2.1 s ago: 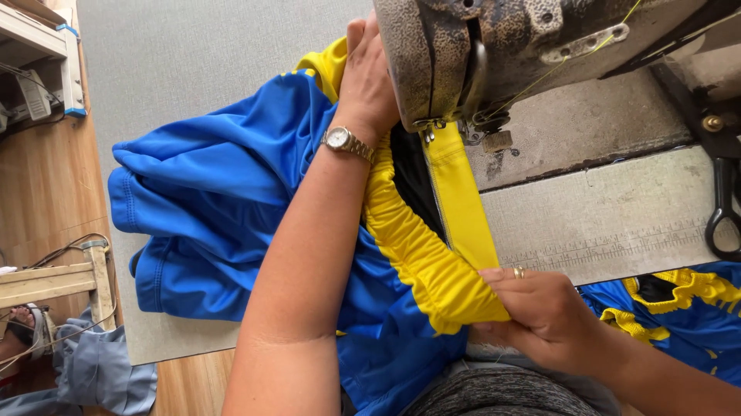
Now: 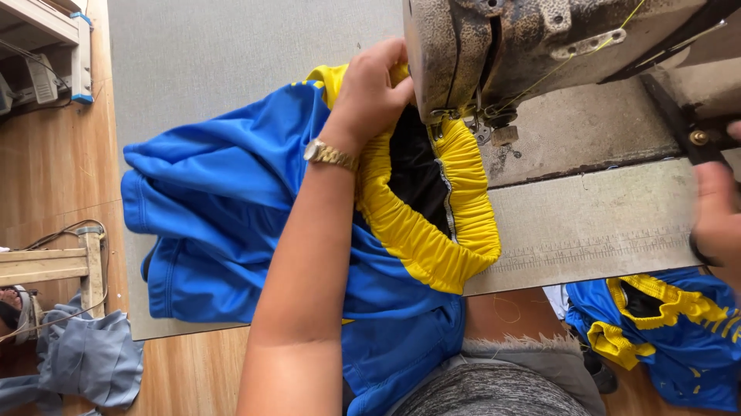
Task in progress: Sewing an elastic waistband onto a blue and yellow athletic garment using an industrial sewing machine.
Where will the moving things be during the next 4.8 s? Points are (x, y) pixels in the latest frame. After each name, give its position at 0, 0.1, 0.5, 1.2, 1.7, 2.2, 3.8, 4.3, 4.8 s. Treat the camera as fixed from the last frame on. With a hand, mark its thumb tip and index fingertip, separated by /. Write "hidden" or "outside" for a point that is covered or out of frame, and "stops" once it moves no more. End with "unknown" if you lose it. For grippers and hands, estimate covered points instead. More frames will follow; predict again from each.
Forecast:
blue shorts with yellow waistband: (278, 202) (282, 209) (290, 215) (284, 197) (279, 183) (280, 171) (327, 210) (304, 216) (307, 205)
left hand: (411, 81)/(403, 80) (415, 98)/(403, 98) (414, 90)/(415, 94) (414, 68)/(418, 69) (415, 46)/(416, 26) (411, 38)/(413, 15) (395, 81)/(387, 56) (479, 367)/(488, 306) (130, 212)/(75, 203)
right hand: (657, 176)/(670, 142) (551, 210)/(530, 186) (472, 259)/(460, 253) (484, 291)/(472, 266) (474, 258)/(463, 234) (465, 231)/(461, 216) unknown

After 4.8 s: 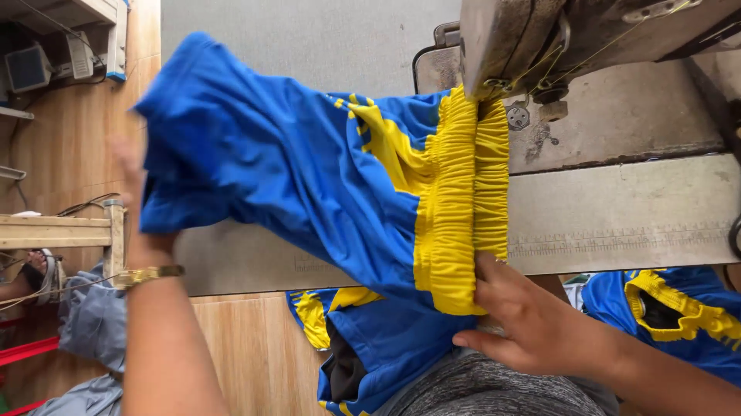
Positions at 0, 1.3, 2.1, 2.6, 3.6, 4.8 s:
blue shorts with yellow waistband: (336, 179) (319, 159) (329, 146) (321, 117) (309, 148) (333, 165)
left hand: (165, 176)/(115, 163) (456, 54)/(458, 63) (446, 32)/(451, 28) outside (108, 123)/(114, 102) (458, 66)/(456, 70)
right hand: (455, 340)/(438, 294) (498, 292)/(491, 290) (514, 276)/(505, 267) (502, 216)/(494, 214) (449, 302)/(422, 301) (495, 288)/(477, 269)

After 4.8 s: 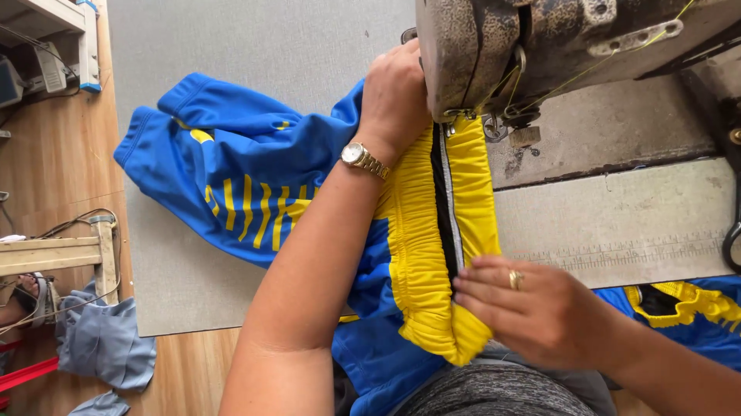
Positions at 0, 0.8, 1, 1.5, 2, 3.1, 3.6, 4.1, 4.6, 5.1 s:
blue shorts with yellow waistband: (301, 196) (303, 195) (301, 191) (299, 174) (289, 157) (303, 208) (295, 191) (294, 198) (296, 200) (302, 191)
left hand: (431, 77)/(428, 83) (428, 78)/(423, 85) (427, 61)/(420, 74) (425, 42)/(416, 59) (428, 29)/(418, 38) (265, 165)/(241, 120) (435, 97)/(431, 95) (430, 72)/(431, 78) (424, 74)/(425, 85) (423, 59)/(419, 77)
right hand: (477, 326)/(458, 303) (508, 344)/(482, 322) (500, 328)/(480, 304) (495, 297)/(473, 279) (489, 243)/(461, 236) (519, 257)/(462, 244) (459, 238)/(428, 220) (482, 356)/(463, 337) (496, 343)/(478, 319) (486, 334)/(472, 300)

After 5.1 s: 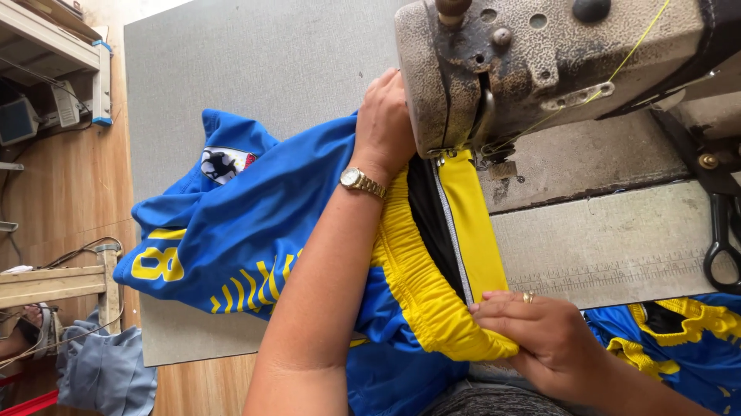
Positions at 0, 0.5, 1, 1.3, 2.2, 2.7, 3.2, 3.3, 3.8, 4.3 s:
blue shorts with yellow waistband: (307, 220) (295, 188) (308, 227) (326, 244) (292, 226) (298, 221) (302, 231) (296, 227) (293, 186) (335, 217)
left hand: (418, 94)/(414, 111) (405, 55)/(411, 67) (290, 174)/(296, 117) (176, 275)/(201, 221) (435, 140)/(430, 132) (430, 115)/(429, 120) (424, 111)/(421, 118) (425, 109)/(423, 118) (418, 61)/(425, 53) (397, 91)/(382, 82)
right hand: (487, 355)/(472, 321) (486, 278)/(462, 263) (436, 348)/(464, 309) (439, 350)/(411, 338) (463, 262)/(430, 246) (463, 338)/(453, 311) (502, 362)/(482, 340) (499, 359)/(481, 336) (489, 282)/(471, 266) (478, 265)/(437, 233)

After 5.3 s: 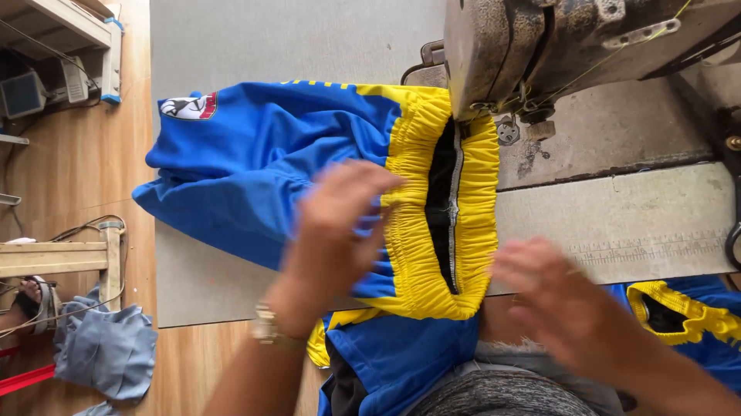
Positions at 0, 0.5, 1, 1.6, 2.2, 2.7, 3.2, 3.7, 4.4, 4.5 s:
blue shorts with yellow waistband: (313, 185) (326, 198) (326, 195) (323, 190) (331, 194) (331, 194) (324, 180) (339, 178) (339, 161) (332, 152)
black tailor scissors: (733, 156) (693, 230) (668, 277) (567, 283) (617, 253) (705, 153) (715, 156) stops
left hand: (388, 204)/(401, 182) (437, 209)/(439, 210) (430, 203)/(433, 205) (432, 200)/(435, 203) (431, 205)/(437, 212) (474, 265)/(482, 250) (459, 100)/(452, 103) (451, 82)/(452, 85) (442, 53)/(443, 69) (442, 43)/(440, 57)

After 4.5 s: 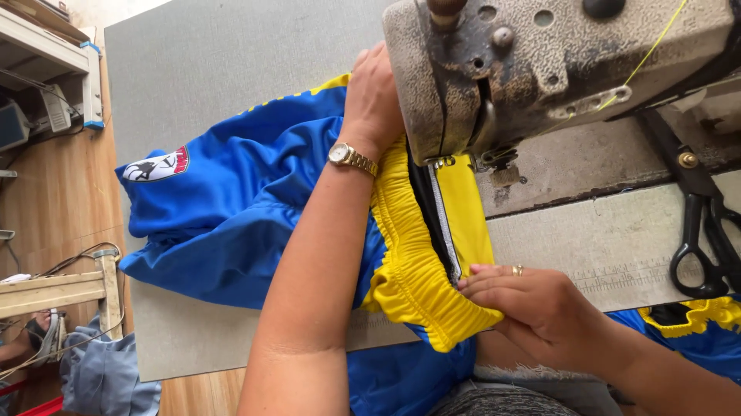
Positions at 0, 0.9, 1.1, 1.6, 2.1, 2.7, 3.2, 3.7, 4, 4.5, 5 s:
blue shorts with yellow waistband: (289, 208) (292, 249) (298, 249) (298, 250) (292, 234) (304, 230) (296, 221) (294, 207) (296, 197) stops
left hand: (406, 69)/(405, 84) (199, 231)/(206, 159) (165, 293)/(189, 244) (255, 185)/(231, 146) (421, 123)/(409, 120) (419, 105)/(412, 117) (412, 83)/(405, 102) (407, 64)/(399, 84) (403, 52)/(396, 72) (402, 52)/(394, 69) (403, 49)/(389, 67)
right hand: (488, 319)/(465, 302) (429, 360)/(468, 334) (424, 347)/(411, 332) (517, 288)/(466, 276) (457, 309)/(432, 297) (486, 382)/(473, 364) (489, 337)/(473, 315) (482, 305)/(468, 292) (478, 285)/(462, 270) (482, 272)/(466, 257) (486, 261)/(474, 240)

